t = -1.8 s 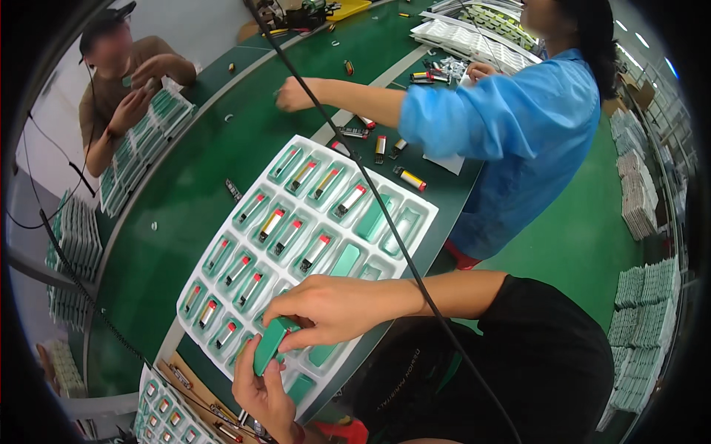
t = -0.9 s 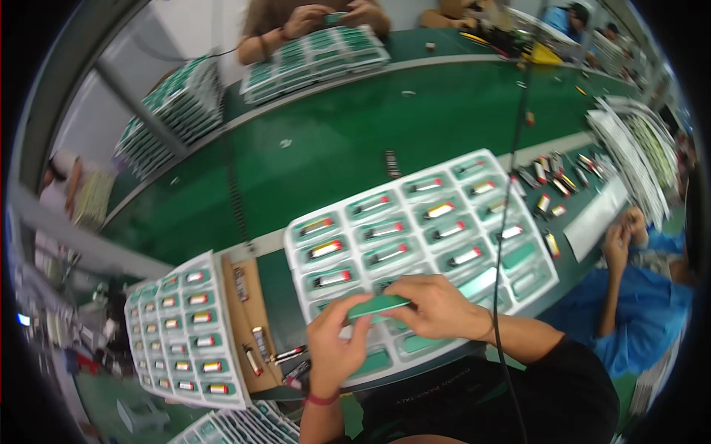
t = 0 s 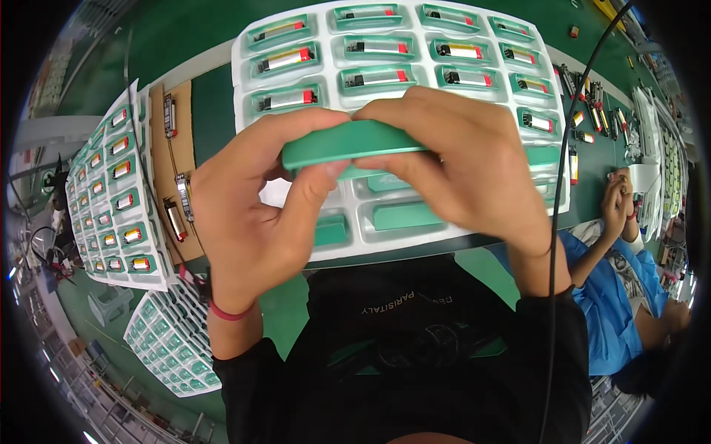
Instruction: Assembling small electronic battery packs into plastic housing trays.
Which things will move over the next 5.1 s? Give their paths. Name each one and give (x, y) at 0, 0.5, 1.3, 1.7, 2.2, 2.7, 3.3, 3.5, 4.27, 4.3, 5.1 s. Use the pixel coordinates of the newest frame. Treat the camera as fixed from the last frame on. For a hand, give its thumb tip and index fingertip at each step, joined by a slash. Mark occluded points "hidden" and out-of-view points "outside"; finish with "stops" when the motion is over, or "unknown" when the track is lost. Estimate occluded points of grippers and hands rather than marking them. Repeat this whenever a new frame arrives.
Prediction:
green plastic housing with battery: (353, 144) (304, 188) (305, 194) stops
silver battery pack with red cap: outside outside (344, 135) (318, 119) (357, 130) (489, 98) (487, 64) (481, 62) (441, 168) (439, 167) (398, 147)
green plastic housing: (398, 182) (398, 182) (398, 182) (398, 182) (398, 182) (406, 170) (478, 182) (467, 176) (442, 166) (440, 165) (413, 149)
left hand: (338, 163)/(334, 119) (287, 193)/(286, 178) (262, 166)/(221, 92) (263, 147)/(253, 108) (330, 150)/(334, 100) (395, 188)/(400, 169) (432, 237)/(447, 162) (416, 213)/(428, 153) (406, 197)/(418, 136) (406, 197)/(419, 136) (391, 183)/(380, 125)
right hand: (375, 162)/(367, 119) (381, 4)/(405, 5) (334, 101)/(353, 172) (384, 112)/(331, 89) (460, 150)/(415, 117) (545, 150)/(528, 105) (533, 118)/(522, 75) (533, 120)/(526, 76) (475, 183)/(485, 140) (474, 181)/(484, 138) (432, 155)/(463, 109)

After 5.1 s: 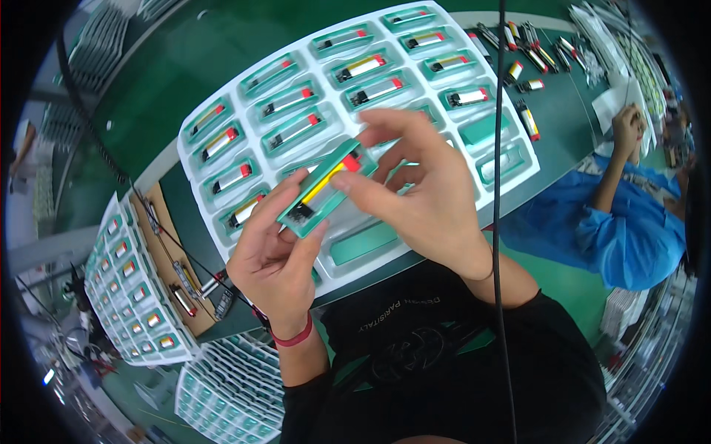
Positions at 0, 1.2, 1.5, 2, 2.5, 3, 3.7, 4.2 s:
silver battery pack with red cap: (325, 186) hidden hidden (334, 216) (341, 207) stops
green plastic housing: (325, 188) (308, 220) (304, 212) (332, 219) (340, 213) stops
silver battery pack with red cap: outside outside outside (341, 18) (277, 89) (210, 205) (287, 245) (368, 213)
left hand: (323, 222)/(289, 180) (307, 226)/(306, 202) (293, 222)/(293, 199) (195, 264)/(188, 246) (250, 281)/(246, 268) (230, 262)/(193, 229) (263, 262)/(247, 227) (255, 209)/(263, 188)
right hand: (347, 184)/(360, 129) (346, 235)/(349, 209) (332, 221)/(318, 199) (356, 206)/(361, 195) (309, 7)/(348, 5) (262, 184)/(252, 182) (337, 231)/(306, 179) (354, 228)/(323, 198)

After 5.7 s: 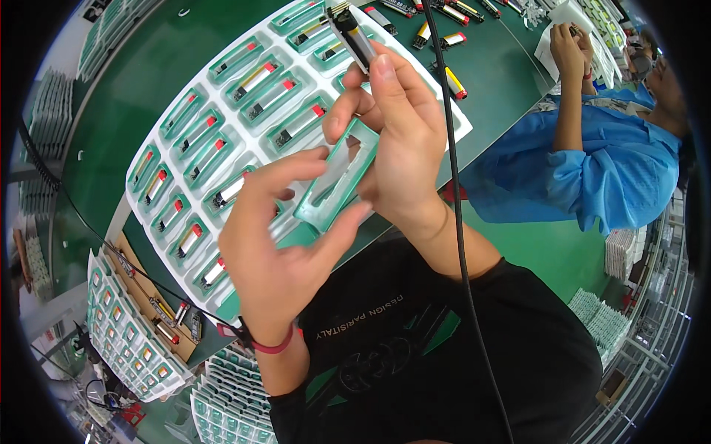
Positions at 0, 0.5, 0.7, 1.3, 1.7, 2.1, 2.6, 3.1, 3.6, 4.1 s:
silver battery pack with red cap: (354, 39) (140, 189) (145, 235) (168, 257) (169, 246) (169, 227) hidden hidden hidden (322, 161)
green plastic housing: (338, 174) (298, 257) (232, 243) (219, 229) (206, 223) (189, 224) (219, 250) (238, 252) (222, 229) (329, 159)
left hand: (338, 199)/(310, 168) (281, 281)/(253, 214) (239, 270)/(194, 250) (241, 250)/(195, 234) (229, 244)/(187, 245) (209, 250)/(172, 241) (219, 262)/(206, 240) (239, 262)/(229, 235) (217, 245)/(211, 212) (127, 305)/(121, 298)
right hand: (389, 57)/(351, 45) (190, 189)/(170, 145) (232, 212)/(194, 163) (243, 228)/(214, 202) (222, 211)/(217, 185) (201, 221)/(190, 166) (245, 256)/(234, 228) (268, 249)/(266, 222) (252, 228)/(236, 207) (357, 143)/(349, 131)

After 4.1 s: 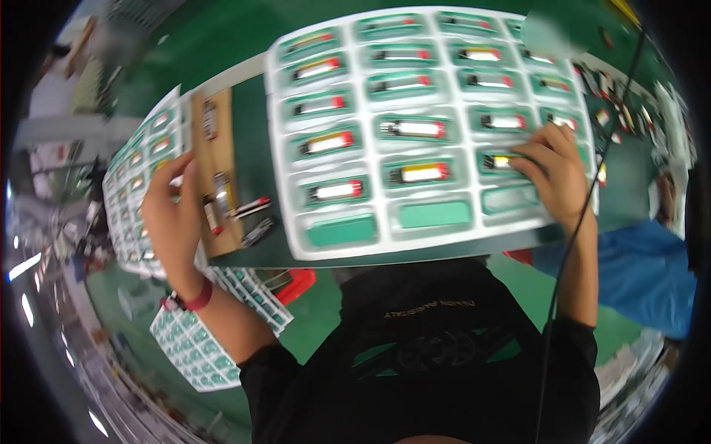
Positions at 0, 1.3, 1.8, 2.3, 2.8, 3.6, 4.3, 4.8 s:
silver battery pack with red cap: (210, 120) (374, 145) (532, 120) (589, 171) (476, 134) (446, 136) (479, 136) (436, 139)
green plastic housing: (566, 154) (566, 154) (566, 154) (531, 160) (444, 179) (410, 178) (408, 122) (423, 136)
left hand: (190, 166)/(185, 155) (319, 155)/(322, 112) (538, 117)/(525, 98) (560, 148)/(562, 140) (470, 224)/(429, 111) (359, 180)/(381, 140) (401, 155)/(379, 87) (422, 166)/(403, 103)
right hand: (522, 165)/(522, 152) (429, 165)/(417, 112) (607, 183)/(610, 127) (611, 214)/(638, 187) (512, 174)/(541, 123) (467, 161)/(484, 116) (494, 160)/(520, 111) (462, 157)/(472, 108)

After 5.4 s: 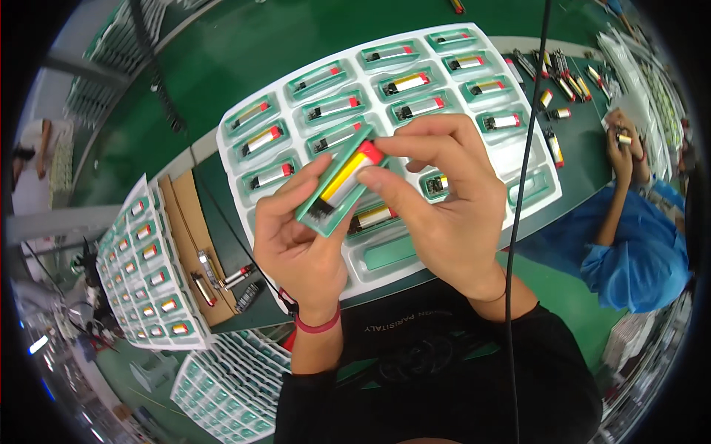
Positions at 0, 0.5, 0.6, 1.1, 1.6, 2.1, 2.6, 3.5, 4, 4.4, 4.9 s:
silver battery pack with red cap: (345, 179) (347, 196) hidden hidden hidden hidden hidden (517, 149) stops
green plastic housing: (342, 181) (373, 186) (382, 199) (416, 214) (410, 201) (417, 229) (411, 228) (517, 151) stops
silver battery pack with red cap: (237, 276) (237, 276) (237, 276) (237, 276) (237, 276) (237, 276) (237, 276) (237, 276) (233, 262) (215, 245) (268, 215)
left hand: (355, 201)/(310, 179) (348, 234)/(307, 162) (351, 223)/(338, 183) (386, 228)/(386, 200) (383, 206)/(388, 185) (390, 237)/(398, 211) (327, 278)/(305, 234) (218, 297)/(207, 281) (230, 276)/(227, 261) (217, 260)/(207, 245) (286, 247)/(251, 213)
right hand: (372, 178)/(386, 140) (379, 196)/(379, 138) (405, 211)/(404, 176) (427, 227)/(433, 203) (423, 216)/(416, 188) (428, 239)/(421, 211) (437, 229)/(437, 194) (507, 249)/(510, 243) (357, 362)/(333, 349) (392, 198)/(360, 166) (274, 246)/(268, 206)

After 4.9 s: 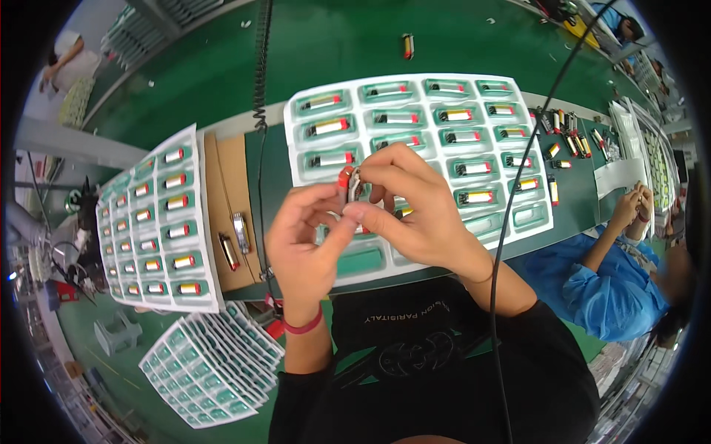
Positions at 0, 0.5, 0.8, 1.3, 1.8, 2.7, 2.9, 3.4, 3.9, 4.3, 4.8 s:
silver battery pack with red cap: (350, 186) (437, 171) (479, 164) (457, 189) (435, 166) (414, 197) (409, 210) (429, 148) (417, 194) (411, 194) (409, 192)
green plastic housing: (359, 262) (359, 262) (359, 262) (359, 262) (359, 262) (351, 264) (355, 270) (399, 229) (402, 242) (399, 197) (401, 195)
left hand: (353, 218)/(329, 182) (372, 168)/(372, 137) (446, 181)/(449, 147) (428, 194)/(429, 152) (389, 166)/(390, 150) (334, 283)/(329, 264) (343, 288)/(336, 273) (391, 274)/(348, 224) (404, 265)/(387, 197) (412, 220)/(380, 182) (414, 215)/(385, 182)
right hand: (355, 212)/(356, 178) (423, 190)/(433, 135) (470, 187)/(461, 175) (459, 212)/(448, 186) (452, 193)/(454, 151) (440, 205)/(422, 182) (424, 224)/(417, 196) (452, 174)/(441, 139) (429, 215)/(436, 170) (433, 203)/(433, 169) (430, 200)/(429, 166)

